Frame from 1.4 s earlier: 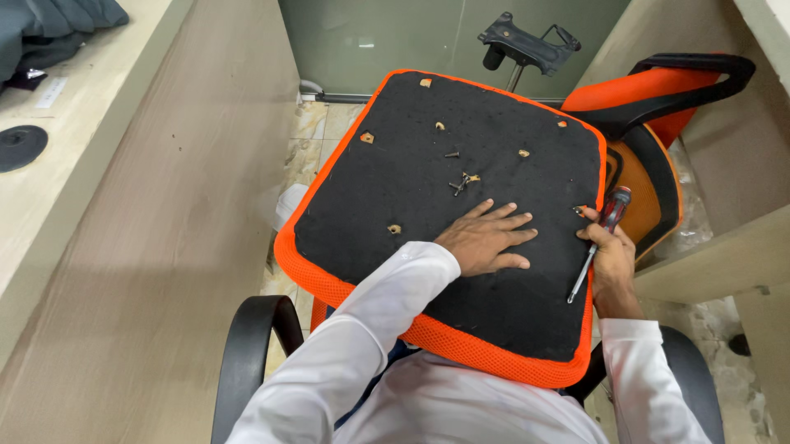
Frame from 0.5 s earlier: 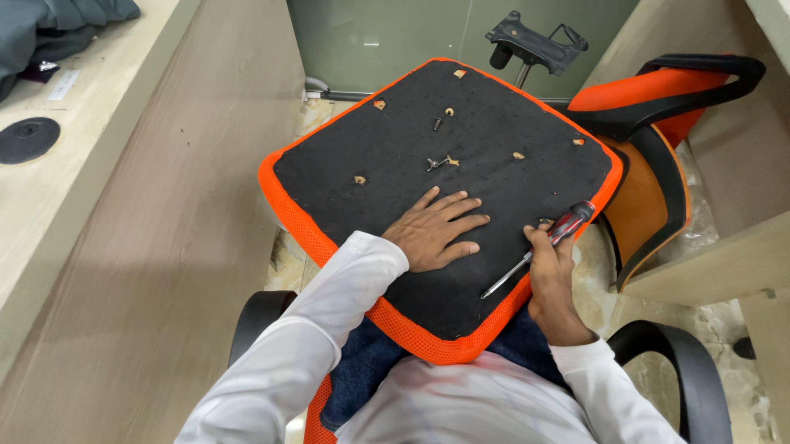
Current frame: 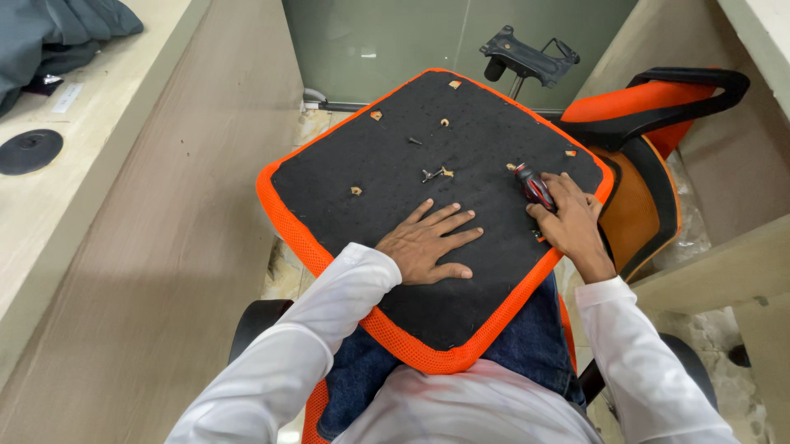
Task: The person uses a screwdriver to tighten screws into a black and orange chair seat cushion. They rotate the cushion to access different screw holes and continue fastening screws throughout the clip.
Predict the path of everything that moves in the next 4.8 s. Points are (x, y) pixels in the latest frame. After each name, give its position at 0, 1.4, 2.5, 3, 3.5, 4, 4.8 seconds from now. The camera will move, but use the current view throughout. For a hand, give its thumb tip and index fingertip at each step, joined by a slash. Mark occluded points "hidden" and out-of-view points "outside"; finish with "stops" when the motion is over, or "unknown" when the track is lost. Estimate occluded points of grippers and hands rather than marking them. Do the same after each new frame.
black and orange seat cushion: (434, 207) (435, 230) (434, 230) (435, 226) (437, 226) (437, 233) (438, 235)
red and black screwdriver: (541, 197) (519, 239) (576, 206) (546, 192) (578, 193) (609, 186) (557, 220)
left hand: (471, 277)/(479, 231) (421, 299)/(441, 252) (515, 293)/(512, 278) (516, 291)/(507, 277) (514, 296)/(509, 287) (505, 312)/(503, 301) (502, 310)/(500, 297)
right hand: (530, 209)/(538, 181) (514, 251)/(529, 251) (580, 211)/(565, 199) (534, 197)/(556, 197) (559, 193)/(583, 184) (600, 197)/(600, 212) (577, 225)/(543, 209)

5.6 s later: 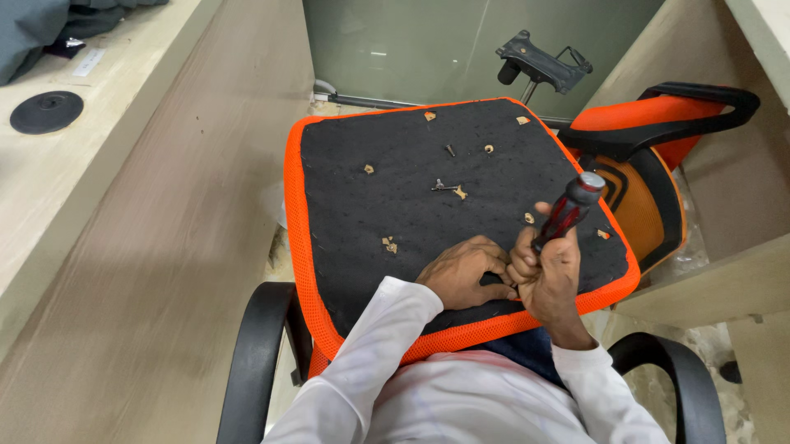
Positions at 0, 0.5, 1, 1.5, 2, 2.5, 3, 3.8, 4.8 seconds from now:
red and black screwdriver: (557, 223) (536, 234) (520, 246) (535, 235) (553, 236) (565, 233) (561, 230) (565, 231) (559, 233)
right hand: (560, 240)/(542, 205) (537, 259)/(520, 219) (499, 275)/(503, 251) (518, 260)/(520, 232) (526, 262)/(533, 243) (544, 257)/(538, 228) (545, 256)/(553, 207) (541, 249)/(610, 196) (533, 260)/(593, 189)

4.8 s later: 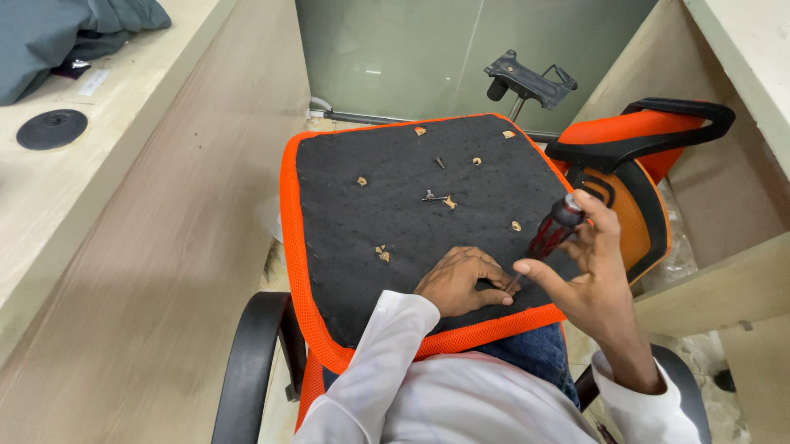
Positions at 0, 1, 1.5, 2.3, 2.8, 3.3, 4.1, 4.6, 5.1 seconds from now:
red and black screwdriver: (547, 239) (554, 241) (563, 245) (557, 241) (566, 240) (564, 240) (561, 249) (562, 248) (572, 245)
right hand: (524, 266)/(578, 197) (526, 261)/(594, 202) (541, 252)/(605, 202) (545, 257)/(596, 198) (536, 255)/(608, 205) (539, 257)/(606, 199) (551, 262)/(592, 211) (545, 264)/(593, 213) (551, 254)/(608, 204)

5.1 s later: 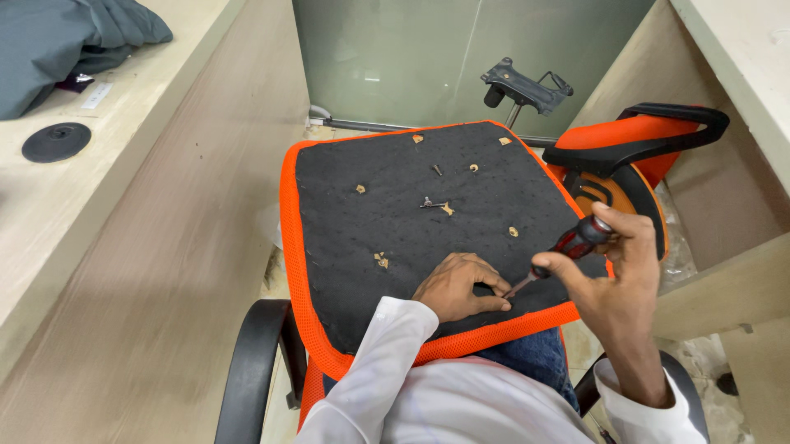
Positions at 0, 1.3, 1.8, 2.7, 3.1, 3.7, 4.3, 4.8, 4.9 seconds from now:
red and black screwdriver: (567, 248) (557, 242) (558, 240) (557, 237) (548, 238) (553, 240) (562, 247) (549, 241) (551, 242)
left hand: (508, 310)/(506, 296) (510, 305)/(520, 284) (512, 307)/(515, 286) (512, 306)/(511, 287) (515, 317)/(503, 297) (516, 309)/(508, 293) stops
right hand: (547, 257)/(601, 207) (553, 252)/(593, 201) (540, 251)/(595, 200) (542, 247)/(597, 199) (524, 261)/(586, 203) (537, 254)/(590, 200) (540, 251)/(602, 212) (550, 258)/(590, 206) (529, 257)/(587, 204)

